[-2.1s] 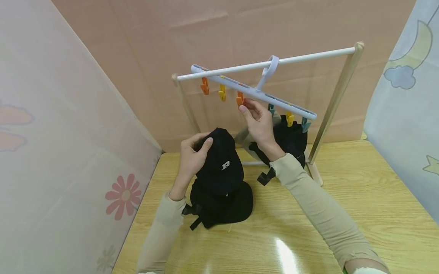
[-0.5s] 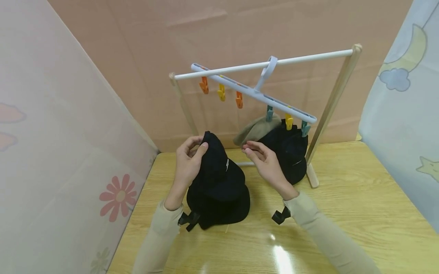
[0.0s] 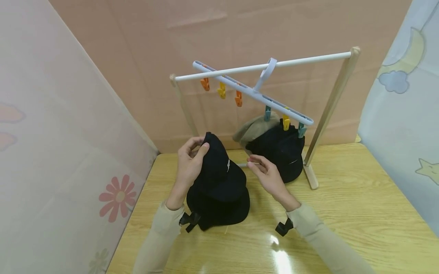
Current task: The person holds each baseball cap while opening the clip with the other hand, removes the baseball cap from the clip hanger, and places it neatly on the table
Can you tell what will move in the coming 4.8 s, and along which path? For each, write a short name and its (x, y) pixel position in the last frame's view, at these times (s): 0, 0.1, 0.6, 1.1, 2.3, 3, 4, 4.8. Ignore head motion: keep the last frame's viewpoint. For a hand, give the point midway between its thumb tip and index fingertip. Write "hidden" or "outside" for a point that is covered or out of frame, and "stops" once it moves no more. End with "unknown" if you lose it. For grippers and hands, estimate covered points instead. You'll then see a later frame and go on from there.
black baseball cap with white logo: (218, 168) (219, 168) (222, 169) (225, 172) (229, 182) (230, 186) (228, 193) (231, 198)
left hand: (211, 142) (212, 142) (214, 143) (216, 146) (215, 166) (211, 172) (207, 179) (211, 185)
right hand: (253, 161) (253, 164) (251, 174) (247, 181) (256, 182) (258, 184) (256, 187) (259, 190)

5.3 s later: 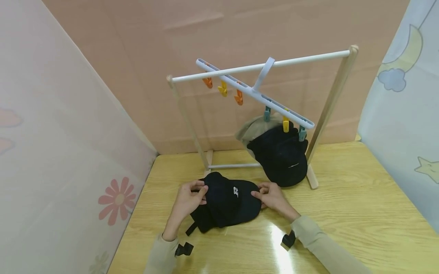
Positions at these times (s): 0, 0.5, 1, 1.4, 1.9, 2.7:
left hand: (209, 188) (209, 191) (209, 190) (207, 187) (211, 175) (229, 152)
right hand: (258, 193) (259, 193) (259, 195) (261, 192) (261, 174) (268, 138)

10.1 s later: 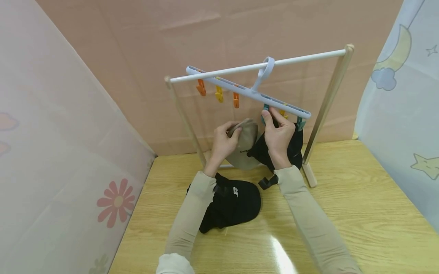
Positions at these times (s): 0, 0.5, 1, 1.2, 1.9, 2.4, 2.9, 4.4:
beige baseball cap: (244, 145) (239, 146) (235, 152) (234, 152) (230, 149) (225, 152) (223, 155) (230, 166)
left hand: (246, 125) (240, 127) (234, 129) (233, 128) (226, 123) (219, 125) (216, 128) (221, 140)
right hand: (271, 105) (271, 109) (272, 112) (274, 112) (273, 123) (269, 141) (264, 156) (259, 173)

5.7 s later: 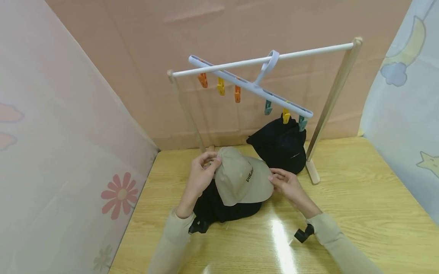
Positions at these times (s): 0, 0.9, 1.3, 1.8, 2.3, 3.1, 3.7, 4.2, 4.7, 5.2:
beige baseball cap: (240, 177) (246, 183) (247, 185) (245, 187) (243, 188) (248, 191) stops
left hand: (224, 159) (227, 167) (228, 171) (224, 173) (223, 174) (229, 180) (229, 179) (228, 178) (228, 174) (233, 163)
right hand: (273, 175) (278, 179) (279, 180) (276, 180) (274, 181) (277, 184) (278, 185) (279, 185) (280, 181) (285, 166)

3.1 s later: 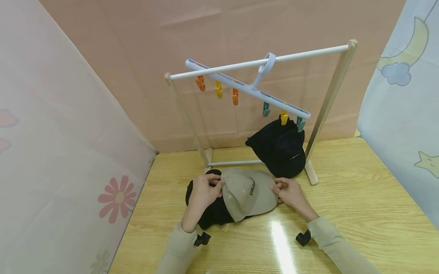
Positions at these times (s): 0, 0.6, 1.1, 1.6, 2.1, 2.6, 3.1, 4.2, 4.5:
left hand: (227, 182) (227, 181) (226, 181) (226, 177) (231, 165) (240, 156) (249, 148) (265, 128) (275, 125)
right hand: (276, 185) (277, 187) (278, 187) (279, 182) (283, 168) (291, 153) (296, 142) (295, 129) (295, 128)

